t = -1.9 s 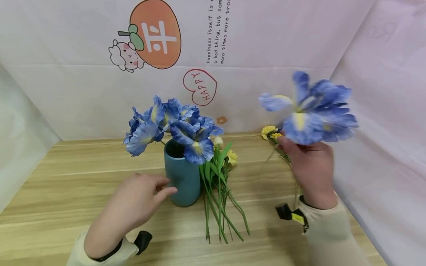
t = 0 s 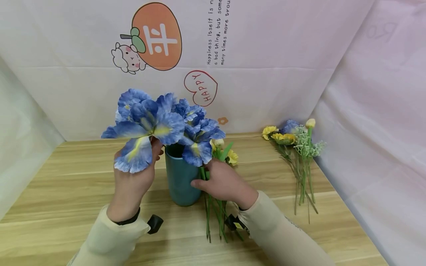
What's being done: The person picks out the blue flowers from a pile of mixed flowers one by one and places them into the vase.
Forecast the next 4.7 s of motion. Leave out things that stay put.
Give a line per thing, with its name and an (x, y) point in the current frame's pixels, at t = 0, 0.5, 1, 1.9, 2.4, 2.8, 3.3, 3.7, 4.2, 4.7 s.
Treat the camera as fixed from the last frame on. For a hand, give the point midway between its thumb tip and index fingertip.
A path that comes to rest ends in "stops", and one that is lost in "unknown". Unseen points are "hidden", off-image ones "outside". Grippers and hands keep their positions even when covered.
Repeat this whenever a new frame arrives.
blue iris flower: (145, 130) (148, 136) hidden hidden (156, 149) stops
white baby's breath sprig: (306, 146) (306, 146) (306, 146) (306, 146) (306, 146) (306, 146) (306, 147) (310, 139) (239, 148) (218, 158)
right hand: (200, 180) (189, 159) (188, 160) (195, 161) (212, 161) unknown

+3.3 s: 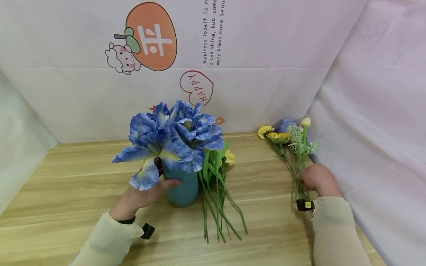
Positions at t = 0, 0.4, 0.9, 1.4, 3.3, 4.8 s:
white baby's breath sprig: (302, 146) (306, 138) (236, 148) (215, 159) (219, 157) (219, 157)
pale yellow tulip: (305, 134) (305, 134) (305, 134) (305, 134) (305, 141) (135, 135)
left hand: (181, 166) (182, 166) (180, 165) (181, 166) (179, 164) (186, 175)
right hand: (306, 180) (305, 169) (243, 186) (222, 202) (313, 176) (191, 204)

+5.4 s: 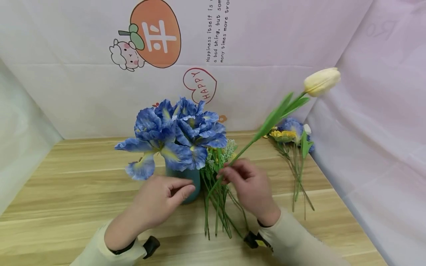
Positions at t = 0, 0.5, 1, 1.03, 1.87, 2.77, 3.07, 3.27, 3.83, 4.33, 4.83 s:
pale yellow tulip: (280, 115) (221, 162) (219, 161) (219, 161) (219, 161) (219, 161) (219, 161) (219, 161) (219, 161) hidden hidden
white tulip: (304, 147) (304, 147) (304, 147) (304, 147) (304, 147) (319, 132) (313, 117) (305, 110) (262, 120) (223, 161) (219, 161)
left hand: (198, 186) (178, 166) unknown
right hand: (225, 171) (224, 190) (221, 188) (221, 188) unknown

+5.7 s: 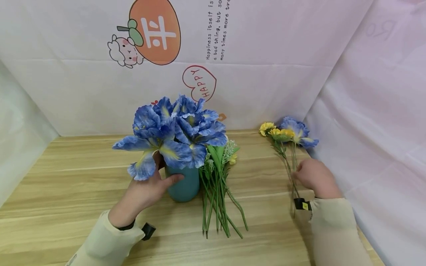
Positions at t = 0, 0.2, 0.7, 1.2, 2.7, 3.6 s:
yellow sunflower: (282, 137) (282, 137) (282, 134) (278, 131) (289, 114) (213, 153)

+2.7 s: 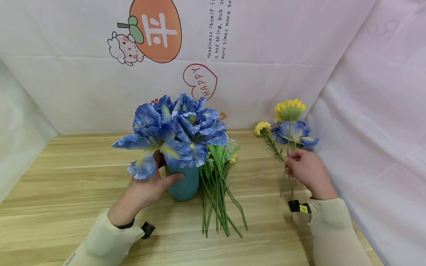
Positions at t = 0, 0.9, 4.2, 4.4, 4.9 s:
yellow sunflower: (290, 114) (213, 153) hidden hidden hidden
blue iris flower: (297, 134) (297, 134) (302, 131) (305, 126) (313, 132)
right hand: (288, 159) (218, 179) (304, 167) (304, 162) (311, 157)

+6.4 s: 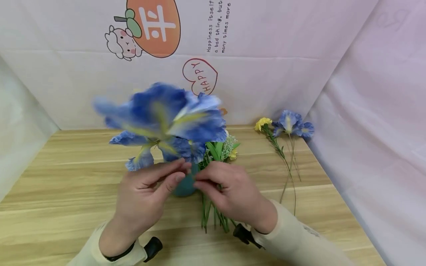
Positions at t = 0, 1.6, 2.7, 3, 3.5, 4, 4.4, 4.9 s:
blue iris flower: (162, 120) (175, 142) (155, 137) (153, 137) (153, 141) (153, 141) (153, 141) hidden
blue iris flower: (288, 124) (288, 124) (288, 124) (288, 124) (293, 117) (282, 78) (190, 120) (138, 135)
left hand: (189, 169) (179, 166) (155, 148) (147, 142) (138, 174) (198, 183) (208, 171) (181, 155)
right hand: (200, 182) (201, 176) (305, 166) (304, 173) (305, 164) (280, 150) (226, 187) (200, 173)

